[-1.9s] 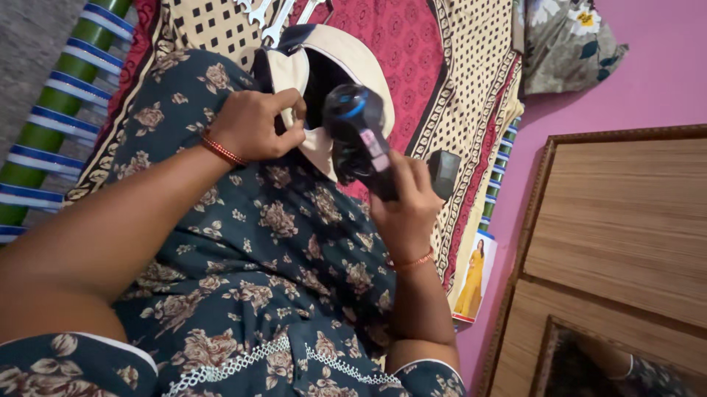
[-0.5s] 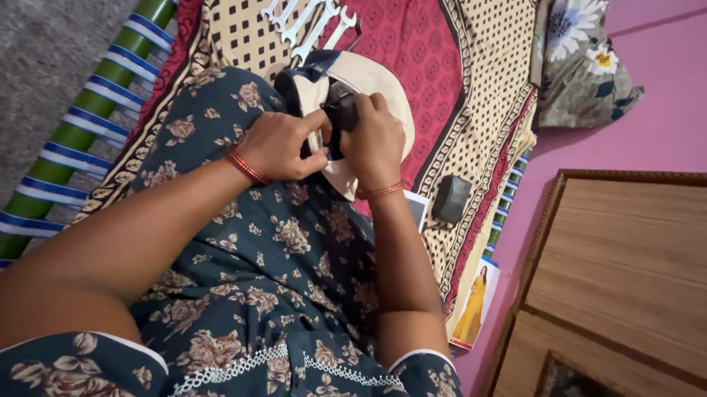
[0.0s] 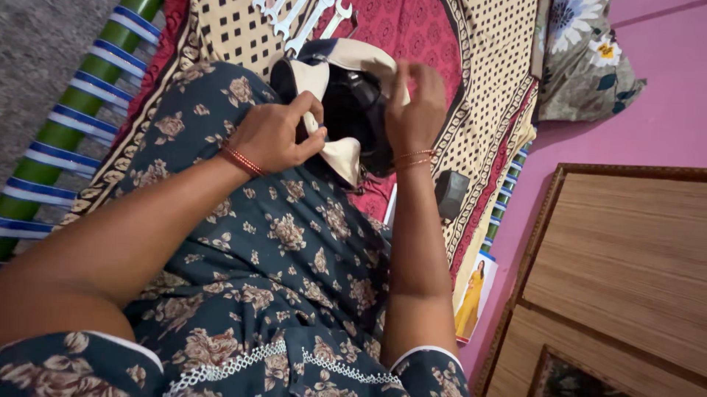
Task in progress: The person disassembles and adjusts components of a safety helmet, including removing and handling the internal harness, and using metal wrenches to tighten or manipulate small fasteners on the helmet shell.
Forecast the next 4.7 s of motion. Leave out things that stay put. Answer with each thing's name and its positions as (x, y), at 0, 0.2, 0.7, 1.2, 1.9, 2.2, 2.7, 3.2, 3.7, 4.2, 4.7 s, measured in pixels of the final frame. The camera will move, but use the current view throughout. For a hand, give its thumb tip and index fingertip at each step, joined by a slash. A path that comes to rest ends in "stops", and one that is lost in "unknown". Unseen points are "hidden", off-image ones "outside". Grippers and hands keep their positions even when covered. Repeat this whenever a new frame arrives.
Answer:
cream and navy zip bag: (340, 105) (342, 106) (352, 116) (357, 125) (362, 130) (351, 130) (353, 131) (344, 115) (352, 137) (357, 138) (350, 124)
black and blue cordless drill: (359, 110) (359, 110) (346, 126) (352, 111) (346, 112) (366, 118) (369, 116) (372, 114) hidden hidden hidden
left hand: (324, 134)/(317, 116) (323, 128)/(313, 98) (371, 86)/(393, 54) (374, 86)/(383, 82) (353, 76)/(359, 70) (341, 85)/(348, 75) (355, 87)/(357, 82) (338, 187)/(342, 183) (354, 208)/(346, 180) (358, 171)/(352, 152) (353, 174)/(356, 143)
right hand: (395, 67)/(406, 72) (432, 75)/(412, 93) (343, 166)/(360, 138) (347, 129)/(379, 99) (342, 121)/(372, 88) (361, 141)/(382, 125) (394, 131)/(412, 127) (363, 152)/(411, 113) (376, 164)/(407, 143) (379, 164)/(399, 149) (381, 153)/(398, 133)

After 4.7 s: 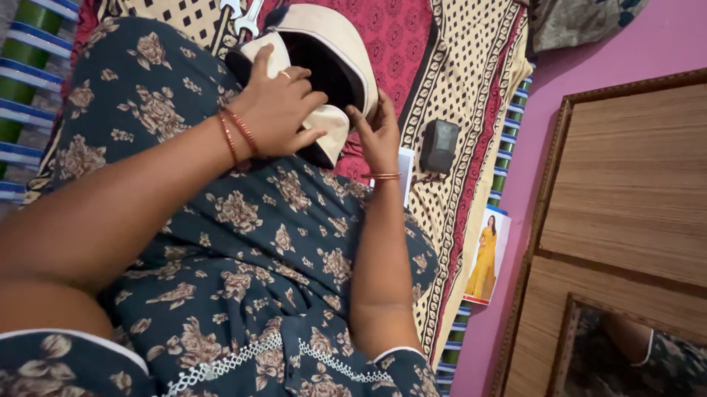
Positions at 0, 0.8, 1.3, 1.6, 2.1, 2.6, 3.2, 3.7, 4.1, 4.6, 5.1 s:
black battery pack: (440, 146) (443, 144) (493, 116) (430, 72) (307, 109) (302, 92) hidden hidden hidden hidden hidden
left hand: (320, 132)/(319, 98) (293, 156)/(293, 149) (298, 150)/(302, 136) (301, 145)/(302, 133) (303, 147)/(304, 131) (302, 148)/(298, 133) (301, 150)/(296, 136) (300, 153)/(299, 142) (304, 155)/(307, 138) (293, 100)/(297, 81) outside
right hand: (351, 109)/(368, 84) (423, 155)/(463, 155) (508, 148)/(472, 127) (416, 148)/(419, 80) (335, 147)/(342, 99) (314, 138)/(307, 105) (322, 174)/(316, 149) (328, 139)/(317, 130) (316, 133)/(307, 102) (372, 129)/(383, 113) (375, 136)/(383, 126)

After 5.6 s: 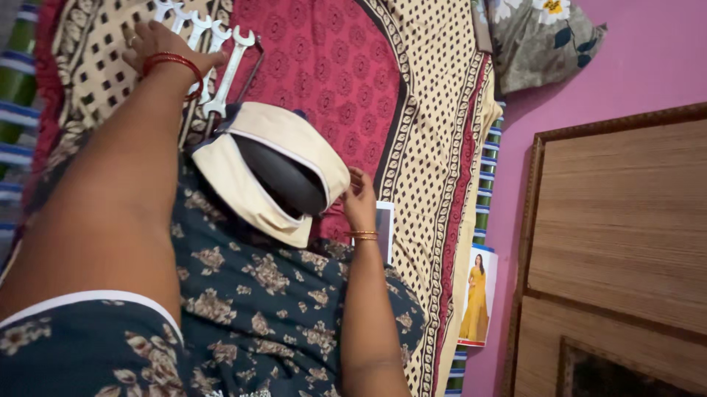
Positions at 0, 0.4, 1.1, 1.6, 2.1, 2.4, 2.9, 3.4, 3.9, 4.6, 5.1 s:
cream and navy zip bag: (273, 171) (267, 174) (262, 174) (261, 176) (267, 176) (264, 169) (274, 160) (254, 181) stops
small silver wrench: (161, 11) (161, 7) (189, 14) (188, 21) (207, 33) (199, 23) (175, 65) (270, 294) (236, 303) (214, 295) (214, 295)
short silver wrench: (179, 22) (179, 18) (195, 23) (194, 25) (209, 34) (201, 24) (179, 64) (274, 290) (245, 291) (238, 264) (264, 266)
medium silver wrench: (197, 33) (196, 34) (204, 34) (200, 29) (212, 35) (203, 25) (175, 70) (266, 306) (228, 329) (224, 340) (224, 340)
long silver wrench: (214, 53) (215, 45) (215, 42) (208, 34) (216, 38) (204, 28) (182, 72) (272, 293) (245, 303) (252, 306) (252, 306)
largest silver wrench: (230, 73) (229, 71) (231, 51) (221, 48) (218, 41) (205, 30) (179, 79) (265, 307) (230, 325) (233, 331) (233, 331)
left hand: (219, 60)/(145, 18) (228, 57)/(144, 4) (235, 78)/(175, 12) (220, 76)/(178, 20) (205, 60)/(189, 42) (196, 52)/(183, 35) (183, 67)/(164, 51) (254, 321)/(249, 299) (227, 312)/(248, 284) (207, 296)/(226, 269) (233, 291)/(251, 264)
right hand: (342, 181)/(349, 170) (338, 179)/(341, 168) (337, 180)/(331, 172) (334, 182)/(326, 176) (338, 180)/(331, 175) (338, 180)/(333, 173) (352, 177)/(351, 169) (322, 238)/(316, 226) (255, 309)/(252, 295) (270, 327)/(271, 320) (273, 282)/(271, 267)

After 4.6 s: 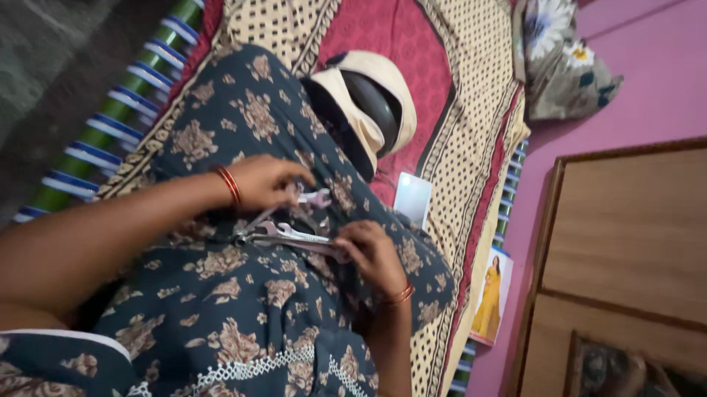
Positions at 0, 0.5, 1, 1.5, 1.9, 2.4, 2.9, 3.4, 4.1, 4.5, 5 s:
small silver wrench: (263, 216) (263, 216) (263, 216) (263, 216) (263, 216) (291, 219) (365, 166) (349, 143) hidden hidden hidden
short silver wrench: (307, 198) (330, 204) (419, 163) (374, 149) (361, 132) hidden hidden hidden hidden hidden hidden
medium silver wrench: (303, 235) (303, 235) (303, 235) (303, 235) (303, 235) (303, 235) (303, 235) (303, 235) (295, 216) (326, 201) (389, 159)
left hand: (293, 203)/(311, 186) (314, 206)/(330, 190) (343, 168)/(350, 146) (328, 149)/(339, 147) (328, 146)/(336, 146) (328, 143)/(340, 138) (324, 145)/(332, 143) stops
right hand: (340, 240)/(342, 235) (351, 203)/(350, 192) (449, 184)/(452, 178) (391, 162)/(397, 156) (369, 151)/(373, 144) (335, 200)/(331, 184) (382, 181)/(382, 176) (358, 154)/(361, 143) (295, 227)/(294, 214) (327, 209)/(328, 200) (409, 179)/(419, 180)

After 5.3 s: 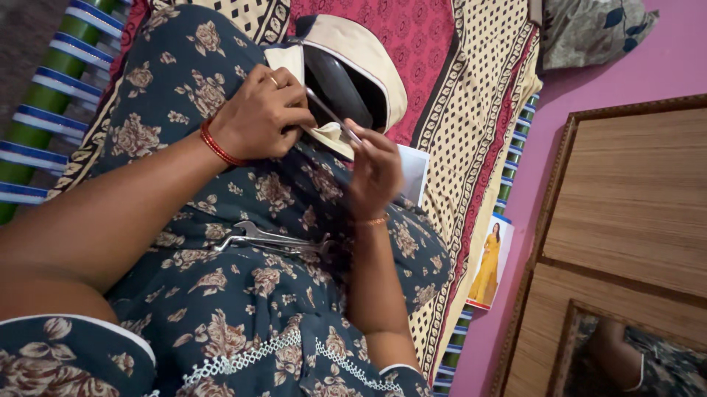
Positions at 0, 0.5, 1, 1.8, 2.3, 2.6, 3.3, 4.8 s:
long silver wrench: (282, 238) (282, 238) (253, 235) (376, 143) (327, 120) hidden hidden hidden
largest silver wrench: (284, 243) (284, 243) (254, 240) (380, 148) hidden hidden hidden hidden
dark hex key: (276, 247) (276, 247) (276, 247) (276, 247) (276, 247) (276, 247) (252, 240) hidden
right hand: (357, 144)/(366, 147) (339, 144)/(335, 131) (259, 249)/(264, 237) (399, 172)/(424, 166) (332, 126)/(332, 115) (341, 135)/(337, 123) (268, 252)/(257, 231) (406, 135)/(412, 135)

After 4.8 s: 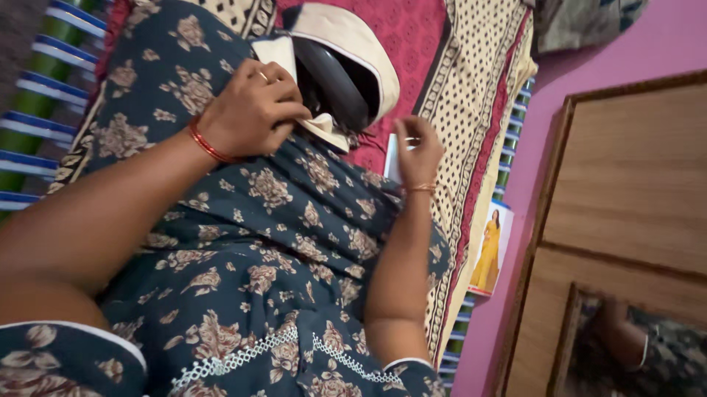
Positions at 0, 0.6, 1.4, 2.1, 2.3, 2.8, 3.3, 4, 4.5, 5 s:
small metal bit: hidden hidden hidden (337, 158) (327, 154) (313, 140) (312, 142) (326, 154) stops
left hand: (291, 121)/(303, 119) (296, 125)/(309, 118) (309, 134)/(329, 116) (329, 166)/(335, 152) (320, 160)/(324, 150) (304, 144)/(311, 136) (304, 142)/(310, 134) (314, 150)/(319, 145) (321, 153)/(327, 149) (317, 156)/(324, 151)
right hand: (398, 123)/(404, 123) (358, 150)/(363, 134) (358, 156)/(368, 152) (344, 157)/(340, 156) (334, 159)/(333, 154) (319, 151)/(325, 140) (319, 151)/(319, 144) (330, 165)/(331, 154) (335, 170)/(339, 158) (331, 171)/(334, 164)

